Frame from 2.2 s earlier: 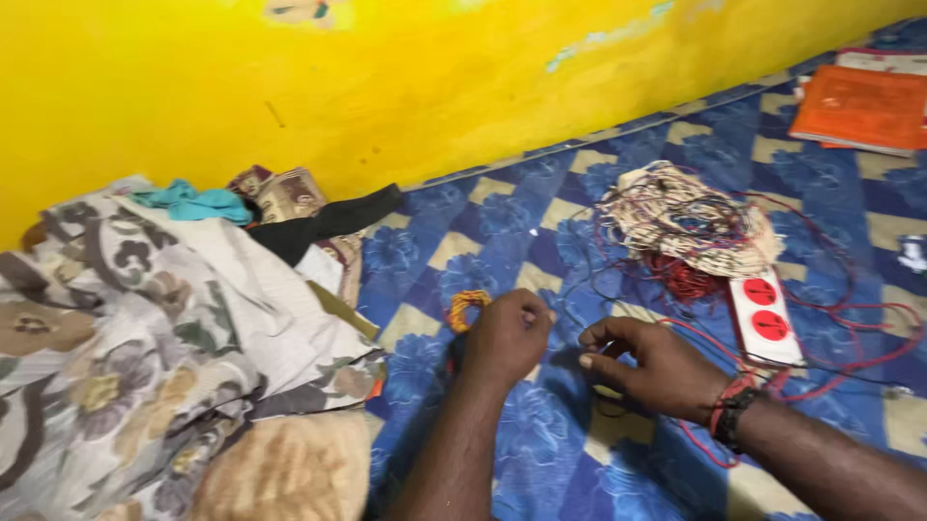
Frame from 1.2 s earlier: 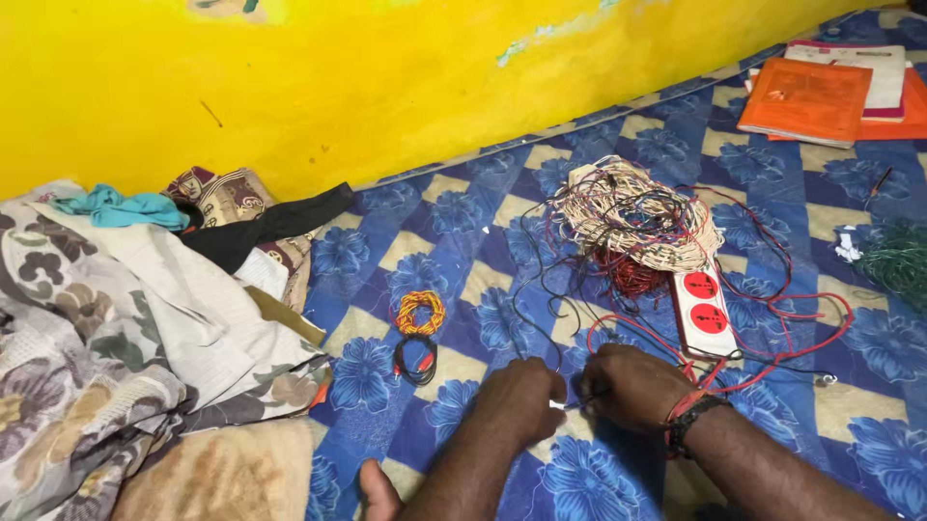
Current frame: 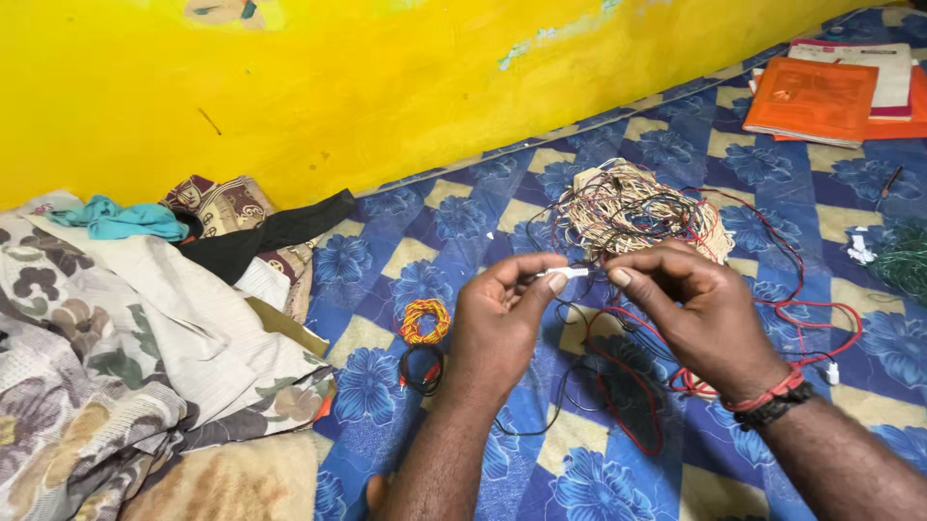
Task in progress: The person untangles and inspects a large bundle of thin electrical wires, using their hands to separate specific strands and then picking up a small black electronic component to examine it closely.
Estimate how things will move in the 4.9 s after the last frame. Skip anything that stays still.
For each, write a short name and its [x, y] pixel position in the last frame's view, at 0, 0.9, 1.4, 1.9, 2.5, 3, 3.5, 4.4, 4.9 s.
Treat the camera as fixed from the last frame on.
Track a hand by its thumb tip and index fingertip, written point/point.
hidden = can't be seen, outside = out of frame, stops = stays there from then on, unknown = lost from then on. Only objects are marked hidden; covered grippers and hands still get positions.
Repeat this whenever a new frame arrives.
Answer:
thin black cable with white plug: [594, 275] [616, 278] [611, 272] [607, 278] [631, 228] [673, 144] [642, 167] [658, 164] [646, 174]
left hand: [561, 283]/[563, 265] [637, 308]/[607, 240] [585, 298]/[590, 282] [568, 313]/[582, 291] [623, 252]/[628, 194] [650, 151]/[649, 142] [628, 175]/[630, 157] [630, 200]/[629, 184] [632, 191]/[627, 173]
right hand: [620, 282]/[610, 268] [642, 262]/[630, 252] [695, 229]/[682, 232] [731, 215]/[710, 213] [692, 202]/[661, 208] [757, 136]/[717, 128] [734, 161]/[694, 152] [739, 165]/[713, 148] [719, 193]/[668, 219]

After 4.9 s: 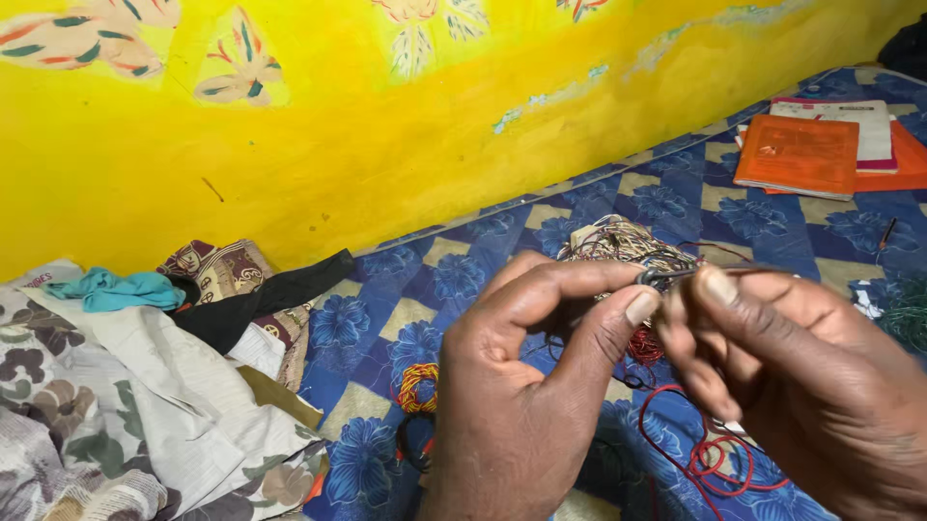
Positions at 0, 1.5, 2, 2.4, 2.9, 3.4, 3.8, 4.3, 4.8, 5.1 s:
thin black cable with white plug: [658, 278] [662, 286] [657, 288] [657, 296] [658, 297] [650, 300] [652, 299] [647, 305] [647, 297] [646, 294]
left hand: [643, 303]/[637, 279] [649, 317]/[643, 294] [642, 313]/[641, 285] [651, 324]/[651, 290] [655, 327]/[653, 288] [647, 325]/[644, 289] [657, 327]/[652, 287] [654, 335]/[650, 294] [650, 328]/[644, 281] [655, 323]/[652, 278]
right hand: [736, 287]/[682, 310] [703, 300]/[697, 269] [696, 306]/[686, 283] [692, 309]/[685, 289] [697, 315]/[689, 282] [683, 316]/[674, 293] [685, 325]/[679, 289] [685, 319]/[675, 292] [684, 320]/[678, 290] [687, 316]/[677, 282]

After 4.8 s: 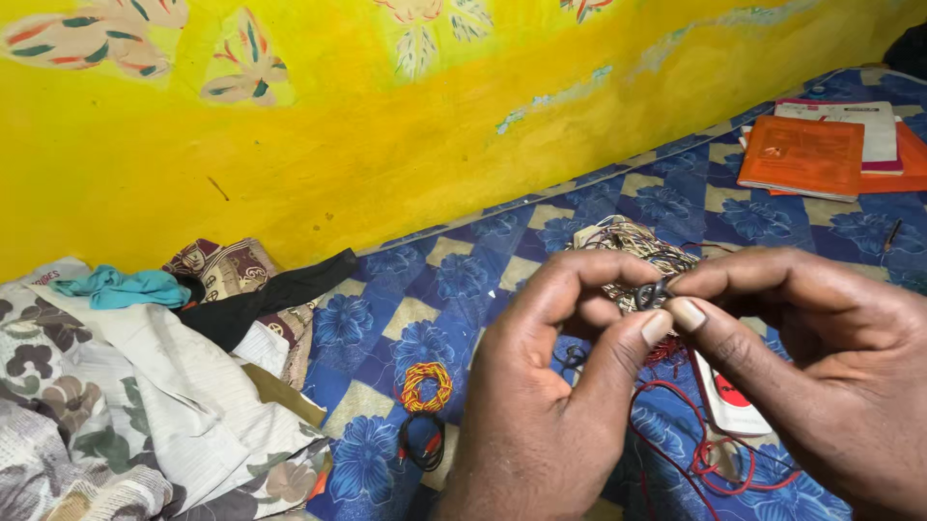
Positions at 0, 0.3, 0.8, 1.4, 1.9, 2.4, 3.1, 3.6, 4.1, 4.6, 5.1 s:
left hand: [656, 326]/[651, 279] [661, 321]/[658, 276] [663, 327]/[655, 278] [661, 323]/[655, 279] [648, 319]/[646, 275] [651, 317]/[648, 275] [648, 319]/[649, 276] [675, 314]/[660, 277] [646, 316]/[637, 299] [628, 307]/[635, 308] [624, 307]/[630, 307]

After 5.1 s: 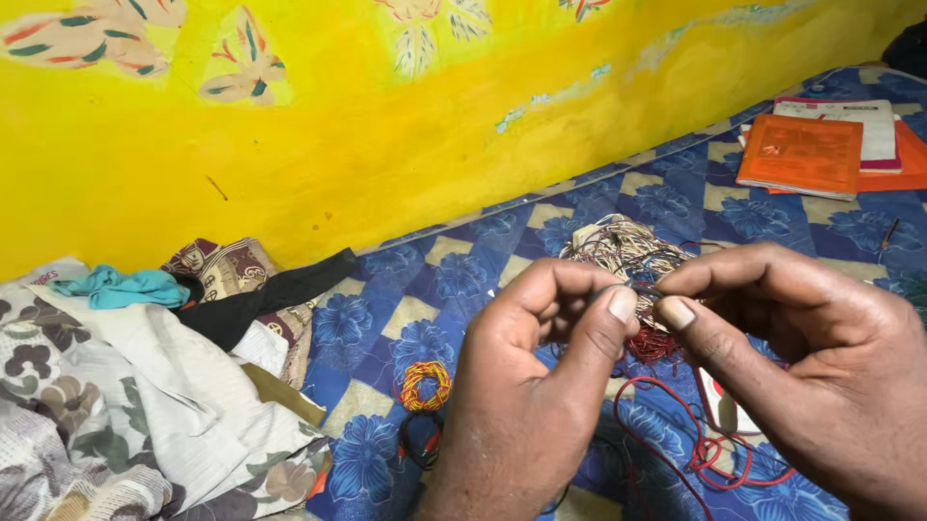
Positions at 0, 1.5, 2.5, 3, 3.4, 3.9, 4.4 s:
thin black cable with white plug: [646, 294] [647, 308] [640, 302] [640, 301] [624, 314] [617, 306] [625, 309]
left hand: [625, 305]/[631, 305] [632, 315]/[639, 324] [624, 310]/[628, 292] [626, 310]/[634, 295] [606, 307]/[612, 282] [582, 295]/[589, 278] [601, 303]/[605, 283]
right hand: [685, 323]/[673, 290] [671, 325]/[666, 298] [674, 329]/[671, 305] [666, 333]/[662, 306] [655, 344]/[652, 317] [653, 343]/[650, 310] [654, 341]/[644, 302]

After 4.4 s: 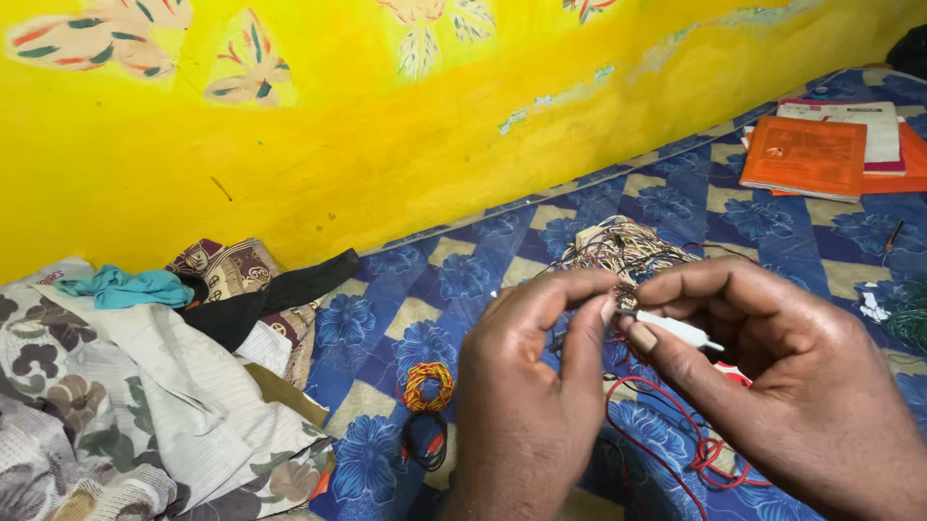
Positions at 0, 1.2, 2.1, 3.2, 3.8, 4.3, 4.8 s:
thin black cable with white plug: [626, 310] [629, 303] [637, 300] [657, 304] [643, 285] [632, 283] [626, 312]
left hand: [602, 304]/[606, 284] [616, 303]/[618, 284] [624, 313]/[650, 281] [575, 287]/[577, 249] [543, 285]/[554, 282] [614, 316]/[569, 241] [612, 317]/[603, 314]
right hand: [654, 342]/[645, 303] [654, 332]/[646, 304] [665, 326]/[660, 286] [721, 265]/[689, 293] [743, 249]/[687, 262] [676, 310]/[658, 290] [657, 333]/[640, 307]

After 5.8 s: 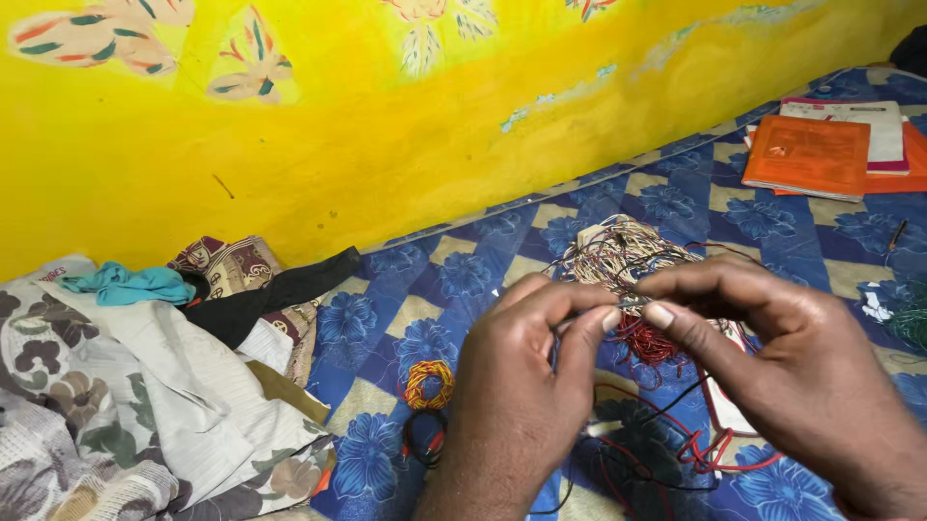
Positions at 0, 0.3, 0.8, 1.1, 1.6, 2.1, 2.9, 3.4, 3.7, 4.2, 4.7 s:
left hand: [606, 313]/[607, 305] [591, 306]/[596, 291] [600, 313]/[604, 300] [590, 318]/[599, 300] [577, 304]/[587, 264] [607, 311]/[608, 292] [604, 316]/[591, 301] [623, 315]/[629, 302] [618, 314]/[630, 293] [624, 316]/[626, 298] [629, 308]/[627, 292]
right hand: [663, 321]/[658, 298] [696, 287]/[687, 270] [684, 298]/[677, 282] [702, 277]/[694, 267] [669, 303]/[662, 272] [673, 310]/[662, 290] [659, 329]/[652, 308] [660, 323]/[654, 304] stops

